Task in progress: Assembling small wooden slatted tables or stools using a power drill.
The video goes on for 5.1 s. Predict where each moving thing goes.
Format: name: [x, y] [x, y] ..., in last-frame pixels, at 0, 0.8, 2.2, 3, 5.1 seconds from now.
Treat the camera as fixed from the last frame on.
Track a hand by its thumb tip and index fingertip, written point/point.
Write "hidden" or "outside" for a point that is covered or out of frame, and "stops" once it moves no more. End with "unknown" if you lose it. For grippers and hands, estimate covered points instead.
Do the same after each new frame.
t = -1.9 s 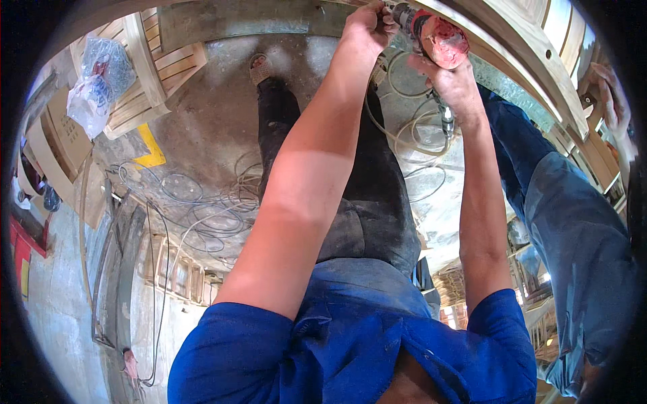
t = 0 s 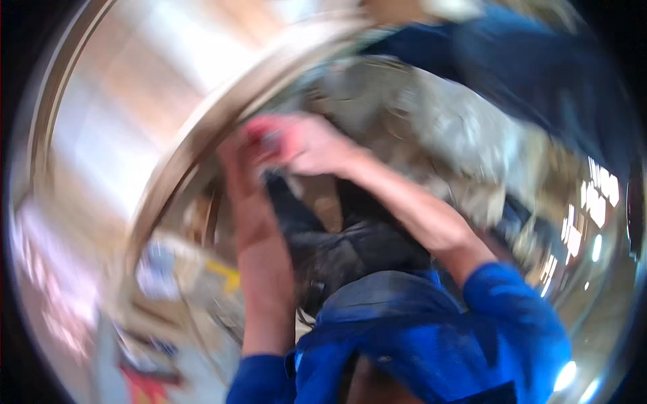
red and black power drill: [271, 143] [271, 117] [294, 129] [268, 108] [316, 137]
left hand: [237, 134]/[242, 124] [243, 99]/[242, 95] [238, 132]/[238, 126] [236, 93]/[235, 88] [219, 183]/[220, 173]
right hand: [272, 166]/[249, 145] [275, 146]/[273, 129] [299, 162]/[294, 138] [279, 135]/[270, 116] [311, 169]/[319, 149]

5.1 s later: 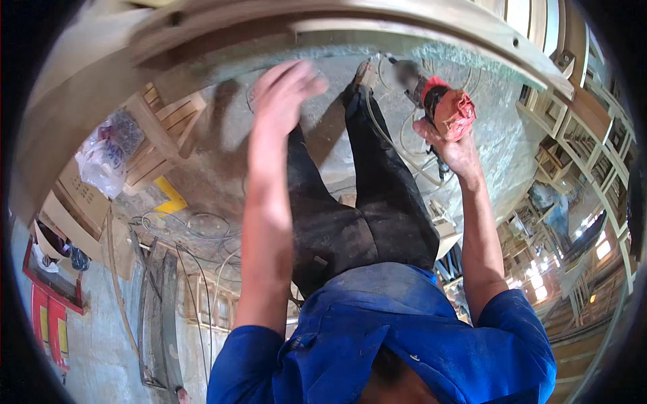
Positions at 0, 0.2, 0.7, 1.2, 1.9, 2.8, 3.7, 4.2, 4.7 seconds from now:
red and black power drill: [443, 106] [463, 103] [480, 112] [471, 69] [454, 88] [448, 78] [407, 176] [434, 167] [453, 159]
wooden slatted table with lower shelf: [334, 15] [334, 15] [334, 15] [334, 15] [334, 15] outside outside outside outside
left hand: [302, 72]/[304, 64] [398, 45]/[398, 43] [423, 48]/[426, 52] [415, 16]/[422, 18] [382, 49]/[382, 48] [470, 3]/outside [289, 30]/[280, 29] unknown
right hand: [418, 126]/[432, 117] [435, 118]/[445, 111] [453, 124]/[458, 113] [448, 79]/[453, 72] [438, 51]/[441, 52] [440, 59]/[435, 55] [414, 188]/[411, 162] [432, 180]/[433, 159] [444, 173]/[445, 160]

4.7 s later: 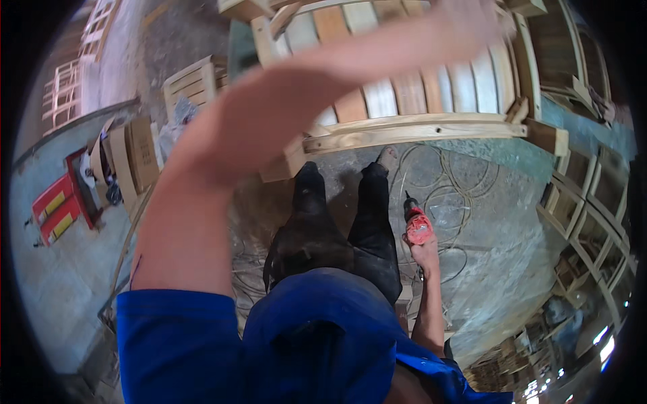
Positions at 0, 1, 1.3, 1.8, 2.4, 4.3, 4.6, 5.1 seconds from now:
red and black power drill: [418, 225] [350, 194] [314, 189] [347, 170] [365, 135] [337, 131] [347, 150] [363, 185]
wooden slatted table with lower shelf: [389, 71] [302, 30] stops
left hand: [447, 38]/[463, 16] [180, 150]/[180, 149] [180, 143]/[179, 140] [206, 133]/[208, 131] [331, 110]/[336, 112] [198, 134]/[200, 129] [184, 133]/[186, 128] [196, 158]/[199, 152]
right hand: [407, 236]/[411, 226] [351, 214]/[353, 198] [311, 206]/[311, 188] [334, 188]/[336, 167] [353, 157]/[361, 144] [342, 120]/[351, 122] [320, 120]/[327, 114] [356, 194]/[366, 178]

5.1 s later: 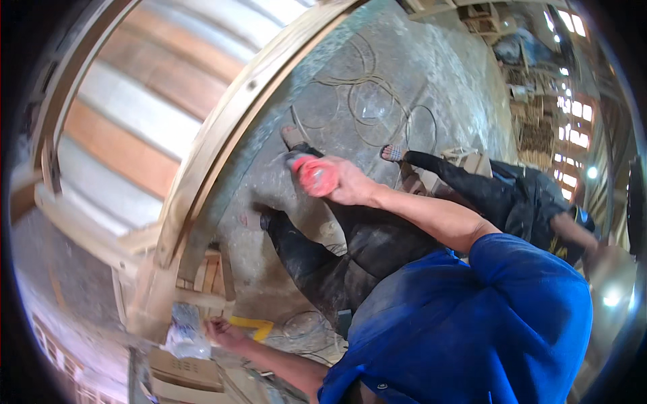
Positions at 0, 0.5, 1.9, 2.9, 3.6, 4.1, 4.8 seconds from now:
red and black power drill: [316, 174] [382, 141] [281, 101] [306, 89] [307, 111] [331, 138] [348, 92]
left hand: [208, 324]/[203, 318] [277, 177]/[278, 178] [226, 107]/[232, 99] [190, 342]/[187, 343] [175, 309]/[171, 309] [182, 347]/[183, 343] [278, 88]/[281, 91]
right hand: [322, 185]/[310, 167] [382, 149]/[376, 134] [282, 128]/[282, 117] [272, 85]/[274, 87] [316, 138]/[312, 120] [330, 171]/[328, 150] [342, 117]/[338, 98]

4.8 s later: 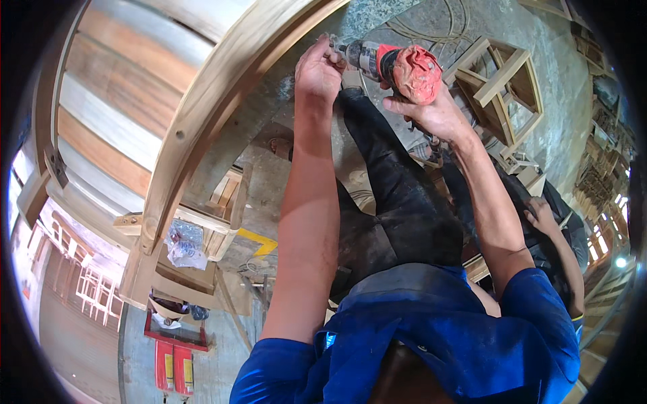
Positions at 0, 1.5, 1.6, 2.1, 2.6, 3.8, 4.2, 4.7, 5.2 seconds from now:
red and black power drill: [402, 71] [315, 43] [351, 31] [322, 75] outside hidden hidden hidden hidden
wooden slatted table with lower shelf: [131, 101] [131, 101] [131, 101] [131, 101] [138, 10] [128, 60] [98, 197] [133, 128] hidden
left hand: [322, 38]/[325, 42] [215, 207]/[219, 209] [210, 219]/[214, 216] [174, 205]/[100, 207] [222, 129]/[139, 96] [58, 153]/[81, 143] [38, 200]/[48, 174] [45, 177]/[65, 137] [34, 188]/[36, 187]
right hand: [384, 100]/[389, 73] [308, 43]/[297, 34] [335, 26]/[329, 20] [328, 98]/[326, 79] [416, 1]/outside unknown

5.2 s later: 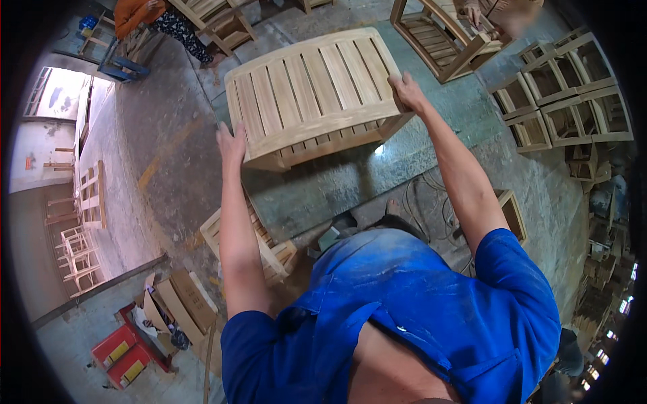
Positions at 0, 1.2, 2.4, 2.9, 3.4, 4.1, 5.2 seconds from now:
wooden slatted table with lower shelf: [315, 99] [369, 182] [384, 186] [382, 184] [376, 194] [328, 106] [303, 75]
left hand: [238, 123]/[222, 123] [302, 144]/[268, 126] [310, 115]/[303, 124] [293, 115]/[286, 122] [307, 115]/[292, 119] [265, 144]/[243, 145] [296, 223]/[287, 220]
right hand: [391, 76]/[404, 74] [441, 215]/[441, 216] [423, 254]/[446, 241] [418, 272]/[444, 261] [424, 254]/[445, 246] [400, 105]/[410, 110] [356, 35]/[356, 27]

